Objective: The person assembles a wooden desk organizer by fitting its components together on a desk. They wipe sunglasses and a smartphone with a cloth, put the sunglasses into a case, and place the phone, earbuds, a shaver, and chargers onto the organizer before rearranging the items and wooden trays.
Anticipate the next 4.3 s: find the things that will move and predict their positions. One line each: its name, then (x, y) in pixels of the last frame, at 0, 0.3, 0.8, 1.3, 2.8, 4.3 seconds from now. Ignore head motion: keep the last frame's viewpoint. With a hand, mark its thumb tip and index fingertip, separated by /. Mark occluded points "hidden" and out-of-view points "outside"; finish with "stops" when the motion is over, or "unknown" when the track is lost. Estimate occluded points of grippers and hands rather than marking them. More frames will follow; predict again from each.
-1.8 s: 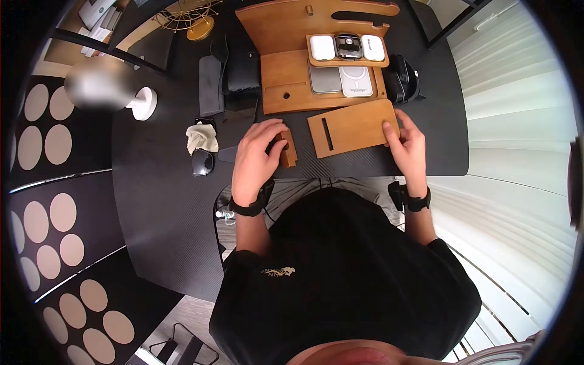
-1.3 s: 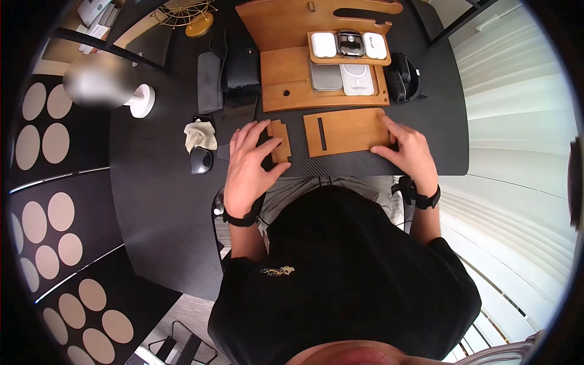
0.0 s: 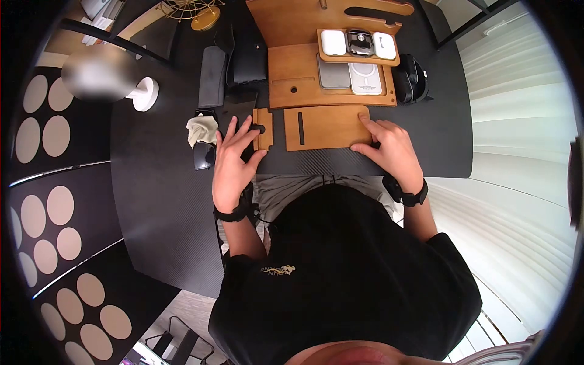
plain white earbud case: (333, 42) (333, 42) (333, 42) (333, 42) (315, 122) (319, 127)
left hand: (261, 153)/(258, 130) (260, 148)/(258, 126) (266, 148)/(263, 126) (275, 142)/(268, 125) (319, 129)/(313, 109) (323, 135)/(321, 117)
right hand: (357, 149)/(364, 119) (353, 149)/(360, 120) (351, 147)/(358, 117) (333, 53)/(328, 23) (341, 120)/(338, 103) (340, 130)/(343, 122)

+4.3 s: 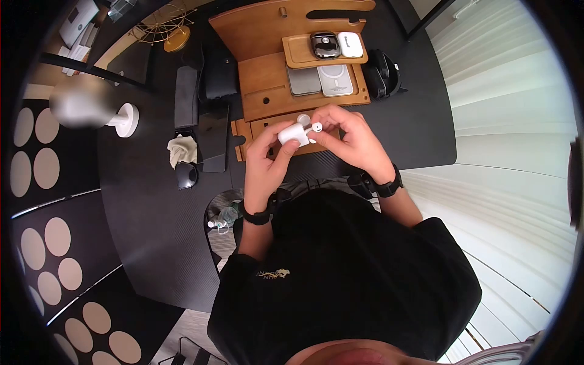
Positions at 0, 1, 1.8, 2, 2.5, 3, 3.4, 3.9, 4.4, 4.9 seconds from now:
plain white earbud case: (294, 134) (283, 132) (286, 134) (295, 135) (314, 141) (383, 100) stops
pair of white earbuds: (314, 128) (376, 104) (372, 82) stops
black electric shaver: (383, 74) (383, 74) (383, 74) (383, 74) (383, 74) (383, 74) (383, 74) (380, 47) (377, 47) hidden
left hand: (296, 141)/(293, 125) (286, 139)/(280, 123) (290, 141)/(283, 126) (297, 144)/(292, 127) (314, 150)/(309, 132) (307, 149)/(303, 127) (305, 150)/(301, 129) (300, 150)/(297, 131) (296, 149)/(293, 131) (297, 148)/(294, 129)
right hand: (312, 135)/(314, 126) (378, 105)/(382, 101) (381, 81)/(377, 69) (373, 94)/(372, 77) (329, 148)/(325, 127) (389, 101)/(391, 96) (399, 56)/(412, 64) (385, 46)/(396, 52) (386, 47)/(400, 58) (352, 46)/(359, 29)

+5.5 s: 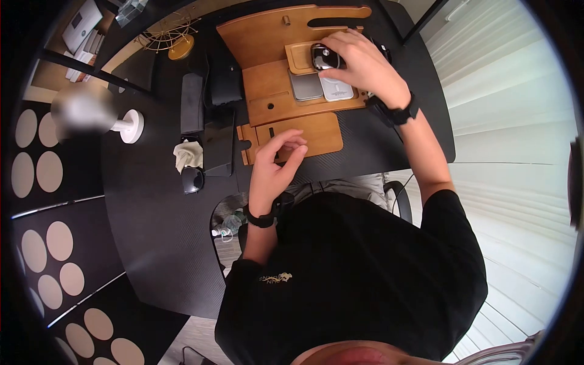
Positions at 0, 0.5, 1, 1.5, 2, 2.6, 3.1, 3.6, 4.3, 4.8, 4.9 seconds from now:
black and silver earbud case: (326, 57) (302, 122) (313, 140) (297, 134) (302, 133) (314, 134) (410, 94) (402, 85) stops
silver-gray earbuds: hidden hidden (320, 132) (398, 84) (395, 83) (389, 82) stops
white earbud case with dark logo: (350, 51) (350, 51) (350, 51) (350, 51) (350, 51) (350, 51) (350, 51) (350, 51) (318, 101) (315, 132) (316, 133)
left hand: (304, 149)/(301, 131) (284, 129)/(294, 117) (299, 136)/(300, 125) (284, 135)/(284, 119) (294, 140)/(291, 129) (309, 143)/(304, 133) (290, 140)/(290, 125) (290, 142)/(291, 128) (313, 138)/(298, 110) (305, 135)/(305, 124) (306, 137)/(306, 126)
right hand: (328, 71)/(325, 41) (303, 143)/(308, 109) (321, 144)/(313, 126) (395, 88)/(399, 80) (372, 86)/(378, 77) (315, 151)/(313, 122) (411, 107)/(409, 82) (384, 74)/(390, 53) (315, 110)/(314, 87) (317, 135)/(320, 136) (317, 135)/(322, 137)

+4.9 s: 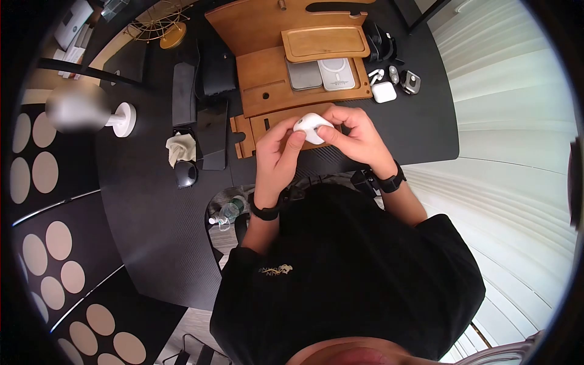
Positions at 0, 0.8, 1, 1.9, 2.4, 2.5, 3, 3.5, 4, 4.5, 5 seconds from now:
white earbud case with dark logo: (313, 128) (310, 128) (309, 128) (318, 135) (411, 99) (408, 100) (399, 102) stops
shallow wooden tray: (325, 43) (325, 43) (325, 43) (325, 43) (325, 43) (325, 43) (324, 44) (324, 83) (294, 129) (293, 129) (281, 130)
left hand: (302, 133)/(302, 120) (301, 135)/(299, 124) (300, 135)/(297, 124) (310, 145)/(306, 124) (298, 137)/(298, 122) (297, 136)/(298, 121) (252, 142)/(250, 134) (241, 142)/(238, 136) (238, 139)/(235, 133) stops
right hand: (315, 130)/(319, 132) (314, 138)/(316, 121) (313, 140)/(319, 122) (329, 139)/(332, 127) (410, 103)/(420, 101) (405, 105)/(417, 101) (371, 45)/(376, 40) (367, 73)/(364, 73) (330, 128)/(331, 117) (328, 148)/(327, 116) (318, 139)/(316, 104)

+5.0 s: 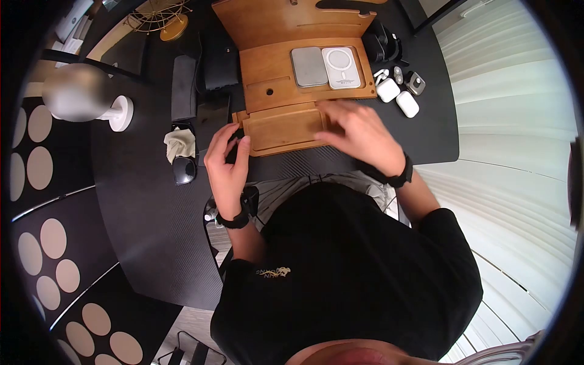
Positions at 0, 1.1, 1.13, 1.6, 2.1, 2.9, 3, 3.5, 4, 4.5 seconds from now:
silver tin lid: (309, 67) (298, 128) (300, 130) (362, 117) (425, 123) (425, 131) stops
metal tin base with dark insert: hidden (287, 128) (289, 130) (297, 132) (293, 129) (316, 144) (320, 145) (313, 139) (288, 131) (292, 135)
teardrop-shaped metal tool: hidden hidden hidden (296, 130) (292, 127) (317, 126) (320, 126) (336, 126) (399, 124) (402, 118)
left hand: (246, 136)/(237, 125) (271, 125)/(294, 108) (273, 126)/(295, 110) (272, 125)/(291, 105) (268, 124)/(279, 100) (318, 152)/(306, 111) (320, 151)/(308, 112) (315, 149)/(300, 109) (290, 139)/(274, 102) (291, 143)/(278, 105)
right hand: (324, 138)/(323, 102) (304, 158)/(295, 103) (305, 158)/(296, 104) (363, 146)/(361, 94) (422, 140)/(430, 104) (323, 129)/(329, 124) (324, 127)/(330, 123) (345, 123)/(346, 117) (409, 118)/(410, 118) (412, 107)/(415, 107)

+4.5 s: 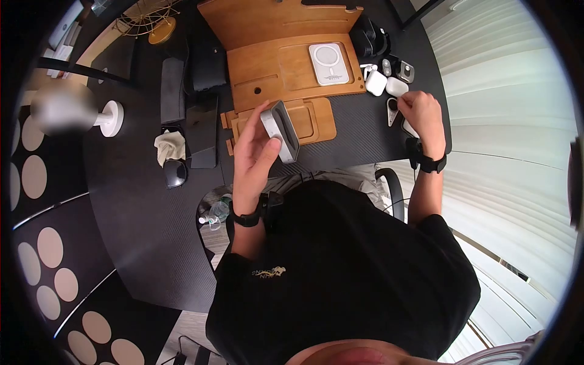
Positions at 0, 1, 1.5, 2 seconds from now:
metal tin base with dark insert: (280, 131) (379, 114) (373, 114) (384, 111)
left hand: (280, 139)/(265, 102) (268, 134)/(272, 112) (264, 139)/(267, 117) (263, 139)/(267, 117)
right hand: (402, 100)/(405, 100) (380, 137)/(379, 92) (377, 138)/(373, 96) (390, 128)/(383, 84)

